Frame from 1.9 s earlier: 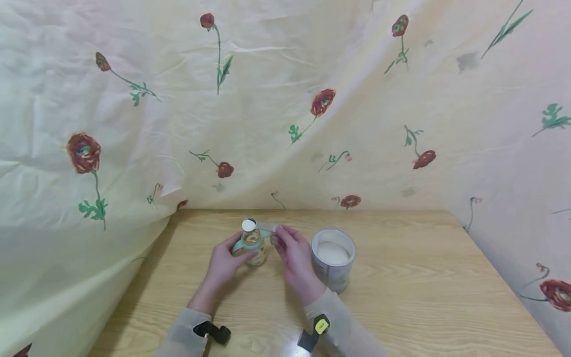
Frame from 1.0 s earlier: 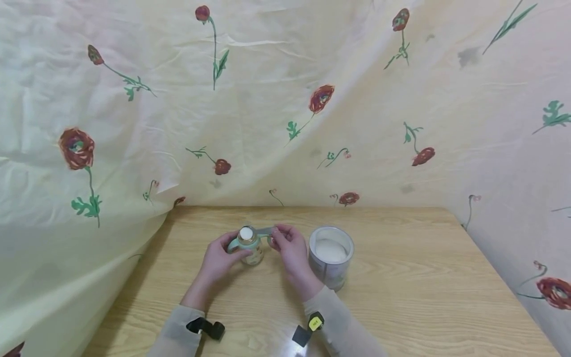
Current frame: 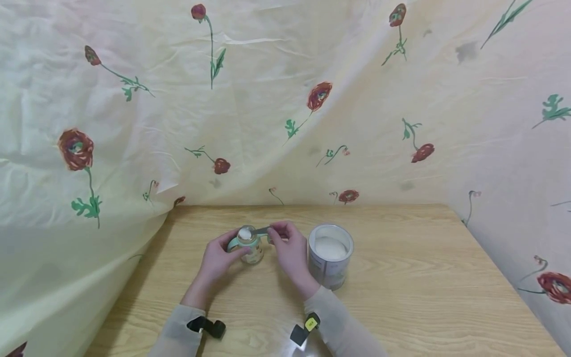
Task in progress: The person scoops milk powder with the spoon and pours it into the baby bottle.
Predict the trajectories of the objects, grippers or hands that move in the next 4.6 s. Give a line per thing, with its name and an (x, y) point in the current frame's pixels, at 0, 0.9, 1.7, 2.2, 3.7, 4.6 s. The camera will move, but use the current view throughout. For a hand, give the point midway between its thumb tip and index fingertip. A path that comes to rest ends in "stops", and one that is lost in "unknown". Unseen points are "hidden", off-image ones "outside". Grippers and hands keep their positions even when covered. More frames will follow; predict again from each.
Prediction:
metal measuring spoon: (258, 232) (259, 233) (260, 233) (257, 233) (288, 224) (343, 225)
left hand: (255, 238) (255, 239) (256, 240) (256, 240) (255, 232) (286, 227)
right hand: (279, 228) (276, 233) (275, 234) (272, 230) (309, 226) (369, 224)

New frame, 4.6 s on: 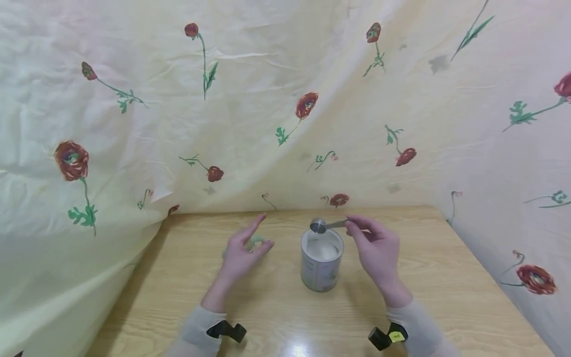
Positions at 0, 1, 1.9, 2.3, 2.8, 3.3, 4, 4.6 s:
metal measuring spoon: (332, 225) (332, 243) (331, 249) (332, 252) (331, 249) (333, 243) stops
left hand: (279, 229) (323, 244) stops
right hand: (356, 222) (348, 243) (346, 249) (349, 254) (336, 248) (350, 233) (360, 235) (362, 235)

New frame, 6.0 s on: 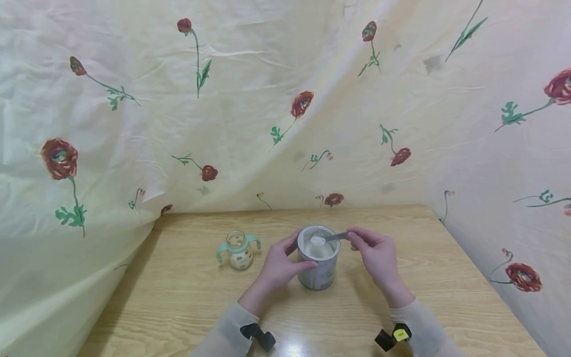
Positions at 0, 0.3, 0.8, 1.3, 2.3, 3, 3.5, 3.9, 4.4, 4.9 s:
metal measuring spoon: (331, 238) (332, 238) (332, 238) (333, 235) (318, 223) (272, 221) (244, 233) (243, 232) (247, 231) (247, 232)
left hand: (322, 245) (322, 245) (321, 245) (319, 243) (275, 234) (236, 237) (235, 242) stops
right hand: (359, 232) (359, 231) (358, 230) (358, 230) (347, 223) (302, 221) (271, 231) stops

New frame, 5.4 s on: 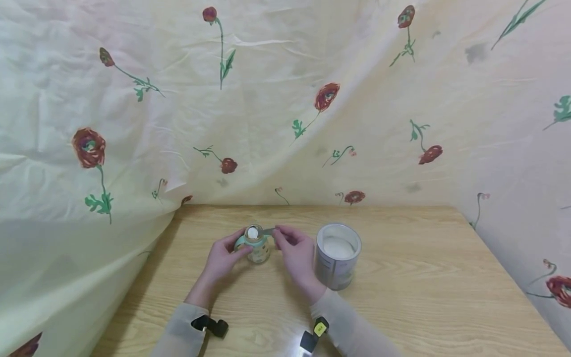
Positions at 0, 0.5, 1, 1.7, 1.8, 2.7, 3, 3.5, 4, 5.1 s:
right hand: (284, 229) (280, 232) (278, 232) (274, 239) (274, 239) (274, 241) (275, 240) (273, 242) (275, 240) (293, 232)

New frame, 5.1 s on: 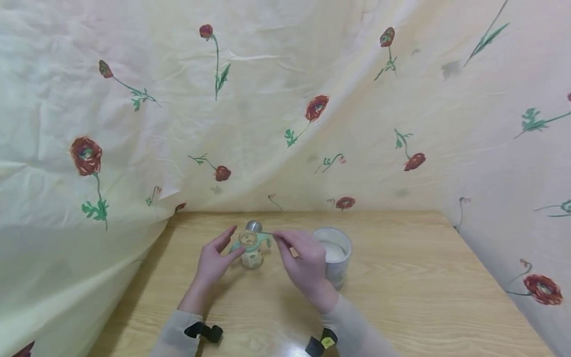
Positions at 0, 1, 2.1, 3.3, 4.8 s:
metal measuring spoon: (265, 232) (334, 219) (340, 237) (336, 251) (345, 240)
left hand: (250, 236) (276, 228) (326, 246) (329, 246) (333, 246)
right hand: (285, 236) (359, 221) (354, 240) (347, 250) (372, 233)

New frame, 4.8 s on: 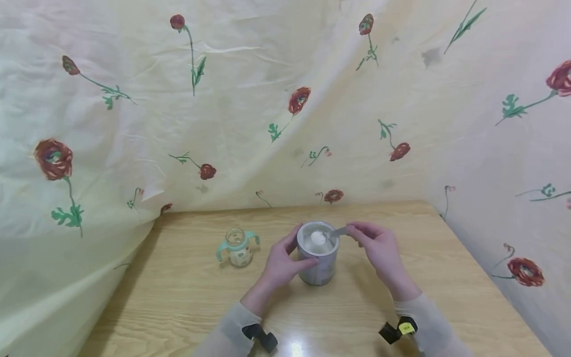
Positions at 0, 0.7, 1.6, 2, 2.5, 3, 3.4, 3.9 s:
left hand: (320, 240) (320, 240) (320, 239) (320, 240) (320, 240) (319, 241) (314, 239) (301, 236)

